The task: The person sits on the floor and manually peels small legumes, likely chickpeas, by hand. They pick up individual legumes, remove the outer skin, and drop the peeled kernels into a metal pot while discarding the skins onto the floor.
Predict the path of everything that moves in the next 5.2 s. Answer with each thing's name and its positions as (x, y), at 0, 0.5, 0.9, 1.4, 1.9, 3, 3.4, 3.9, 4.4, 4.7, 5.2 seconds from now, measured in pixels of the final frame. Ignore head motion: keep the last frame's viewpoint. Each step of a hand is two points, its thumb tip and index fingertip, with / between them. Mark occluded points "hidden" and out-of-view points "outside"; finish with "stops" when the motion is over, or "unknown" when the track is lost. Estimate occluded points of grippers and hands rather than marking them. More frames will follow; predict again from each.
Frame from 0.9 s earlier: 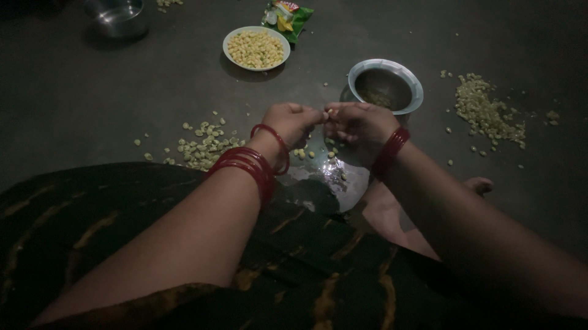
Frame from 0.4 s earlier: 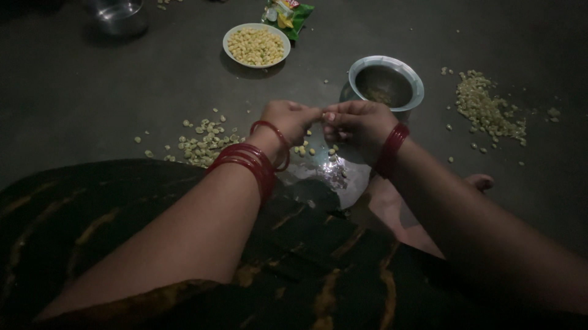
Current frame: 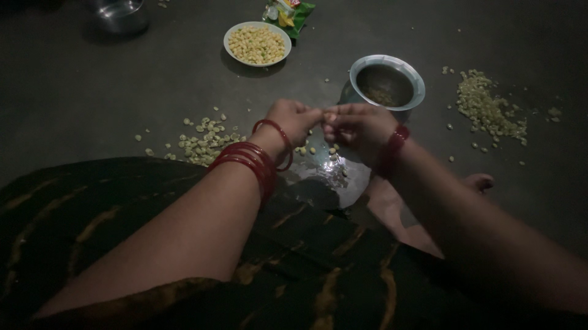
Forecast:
small pale legume: hidden hidden hidden hidden hidden (323, 139) (322, 131) (331, 88) (335, 97) (335, 106) (333, 121)
left hand: (321, 111)/(314, 121) (327, 116)/(320, 122) (303, 111)/(299, 123) (300, 119)/(310, 141) (296, 131)/(304, 146) (231, 37)/(251, 44) (256, 45)/(267, 53) (329, 92)/(320, 92) (332, 96)/(329, 94) (330, 107)/(328, 103) (328, 121)/(330, 117)
right hand: (334, 118)/(328, 115) (336, 118)/(330, 124) (334, 123)/(326, 127) (308, 142)/(303, 144) (306, 153)/(305, 153) (325, 163)/(323, 157) (337, 136)/(326, 126) (342, 96)/(329, 93) (345, 97)/(336, 98) (342, 108)/(337, 110) (333, 118)/(335, 127)

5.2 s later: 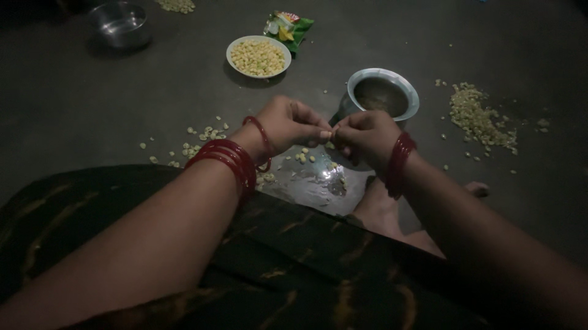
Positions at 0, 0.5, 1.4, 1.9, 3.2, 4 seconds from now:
left hand: (327, 135)/(329, 130) (335, 134)/(337, 129) (321, 113)/(323, 121) (340, 139)/(325, 148) (332, 138)/(333, 130) (326, 145)/(329, 140)
right hand: (332, 132)/(334, 140) (347, 126)/(344, 133) (334, 141)/(327, 158) (341, 118)/(316, 133) (340, 128)/(328, 128) (339, 138)/(335, 144)

